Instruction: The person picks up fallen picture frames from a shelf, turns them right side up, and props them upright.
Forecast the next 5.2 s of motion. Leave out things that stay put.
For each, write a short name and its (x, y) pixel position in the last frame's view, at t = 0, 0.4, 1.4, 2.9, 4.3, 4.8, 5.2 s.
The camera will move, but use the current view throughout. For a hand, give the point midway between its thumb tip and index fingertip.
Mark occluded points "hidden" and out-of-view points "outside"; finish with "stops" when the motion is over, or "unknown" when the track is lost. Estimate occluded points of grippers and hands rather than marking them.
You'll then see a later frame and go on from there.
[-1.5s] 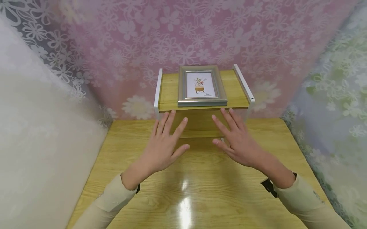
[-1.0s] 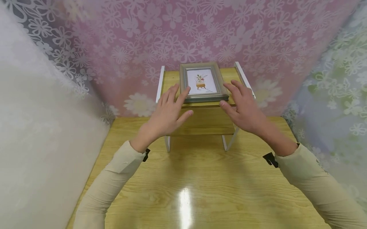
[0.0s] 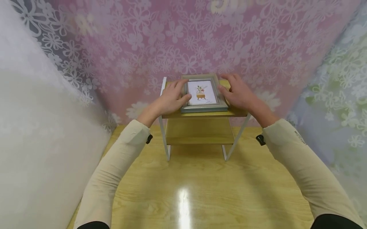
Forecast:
gray picture frame with plant print: (202, 93) (201, 92) (199, 93) (198, 92) (199, 84) (198, 80) (198, 79)
left hand: (193, 87) (190, 80) (187, 77) (186, 78) (180, 72) (177, 68) (176, 70)
right hand: (223, 81) (220, 87) (219, 95) (219, 95) (222, 89) (224, 87) (225, 86)

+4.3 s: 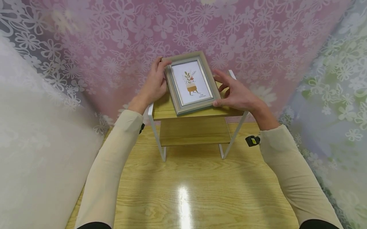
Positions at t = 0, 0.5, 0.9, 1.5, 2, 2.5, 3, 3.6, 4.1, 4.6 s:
gray picture frame with plant print: (191, 83) (190, 79) (190, 77) (191, 75) (195, 74) (198, 71) (203, 70) (214, 69) (217, 69) (221, 68)
left hand: (171, 70) (167, 66) (166, 68) (171, 65) (176, 65) (184, 65) (199, 66) (221, 66) (227, 67) (232, 66)
right hand: (216, 87) (219, 84) (219, 84) (220, 83) (222, 82) (220, 78) (219, 71) (223, 70) (220, 70) (220, 73)

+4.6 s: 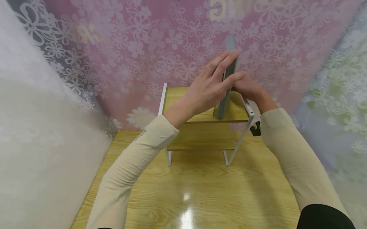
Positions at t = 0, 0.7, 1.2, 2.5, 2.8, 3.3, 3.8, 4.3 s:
left hand: (237, 76) (239, 77) (236, 78) (221, 95) (219, 95) (216, 94) (212, 91) (210, 90)

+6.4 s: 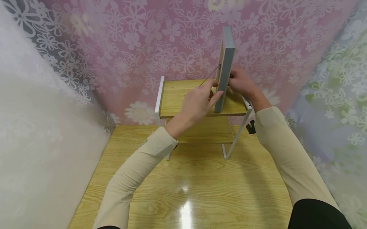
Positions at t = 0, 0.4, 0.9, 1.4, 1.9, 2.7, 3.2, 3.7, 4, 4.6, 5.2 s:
gray picture frame with plant print: (225, 71) (221, 71) (215, 70) (210, 71) (209, 72) (209, 72) (207, 71) (206, 71) (205, 71) stops
left hand: (223, 89) (222, 89) (217, 89) (213, 90) (210, 91) (210, 89) (206, 91) (200, 90) (195, 88) (191, 84) (189, 84)
right hand: (224, 79) (221, 77) (223, 73) (223, 73) (225, 72) (226, 71) (227, 73) (230, 74) (232, 75) (232, 75) (234, 78)

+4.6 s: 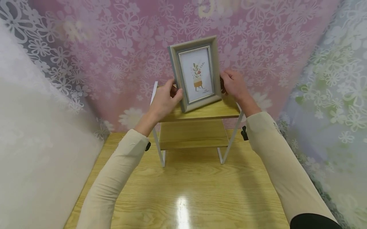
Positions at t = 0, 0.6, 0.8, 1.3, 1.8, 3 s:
right hand: (224, 78) (226, 82) (225, 83) (225, 87) (226, 85) (223, 87)

